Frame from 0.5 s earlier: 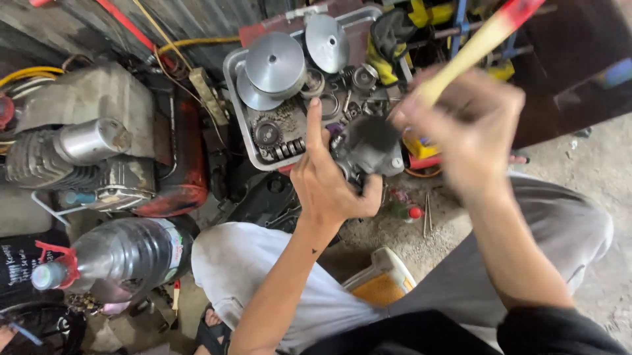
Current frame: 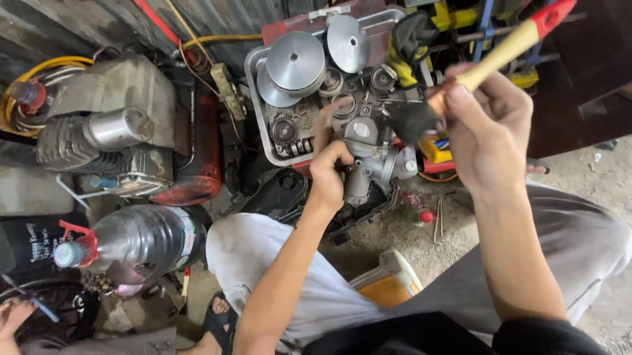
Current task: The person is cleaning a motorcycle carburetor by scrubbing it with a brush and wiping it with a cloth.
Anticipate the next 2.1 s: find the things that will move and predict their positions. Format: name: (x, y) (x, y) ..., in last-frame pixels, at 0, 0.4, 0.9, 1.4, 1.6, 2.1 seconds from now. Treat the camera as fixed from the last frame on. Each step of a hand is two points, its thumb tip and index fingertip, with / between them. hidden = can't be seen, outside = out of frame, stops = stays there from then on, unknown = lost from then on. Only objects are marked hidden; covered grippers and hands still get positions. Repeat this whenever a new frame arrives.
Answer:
paintbrush with red-tipped wooden handle: (474, 75) (452, 57) (432, 74) (425, 65) (406, 73) (403, 77)
left hand: (347, 154)/(352, 107) (342, 159)/(342, 147) (345, 158)/(351, 143) (343, 156)/(341, 149) stops
right hand: (444, 94)/(443, 78) (411, 93)/(414, 72) (399, 111)/(397, 95) (390, 106)/(390, 86) (379, 107)/(382, 89) (372, 109)/(379, 92)

